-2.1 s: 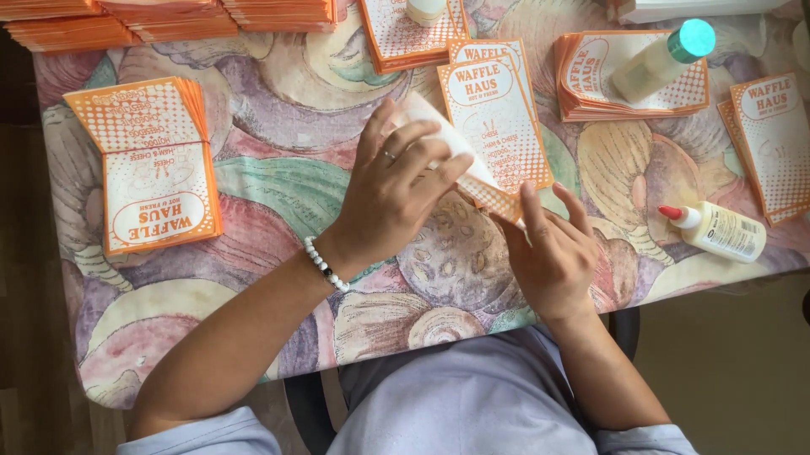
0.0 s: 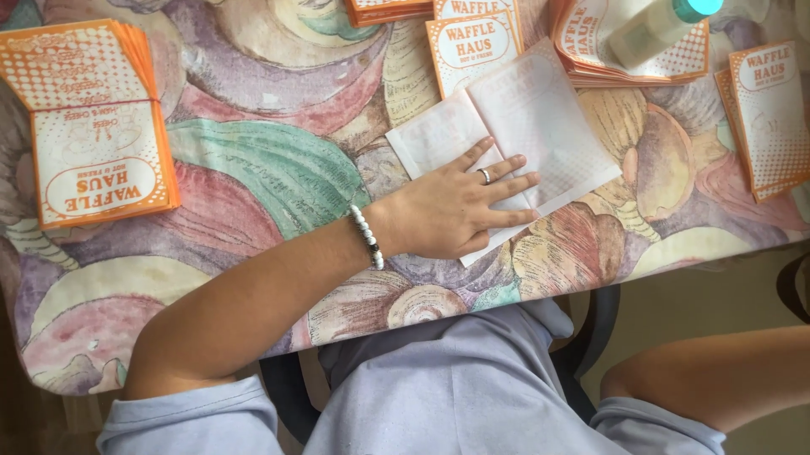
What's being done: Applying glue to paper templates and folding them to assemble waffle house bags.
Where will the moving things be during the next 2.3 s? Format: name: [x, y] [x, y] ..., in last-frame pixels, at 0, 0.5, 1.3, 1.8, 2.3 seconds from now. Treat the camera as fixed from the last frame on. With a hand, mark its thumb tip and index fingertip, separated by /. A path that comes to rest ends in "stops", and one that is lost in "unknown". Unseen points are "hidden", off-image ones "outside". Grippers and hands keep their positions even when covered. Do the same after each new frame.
white glue bottle with red tip: hidden hidden [557, 256] [570, 247] [571, 245]
left hand: [495, 239]/[538, 215] [508, 245]/[541, 222] [455, 249]/[509, 216] stops

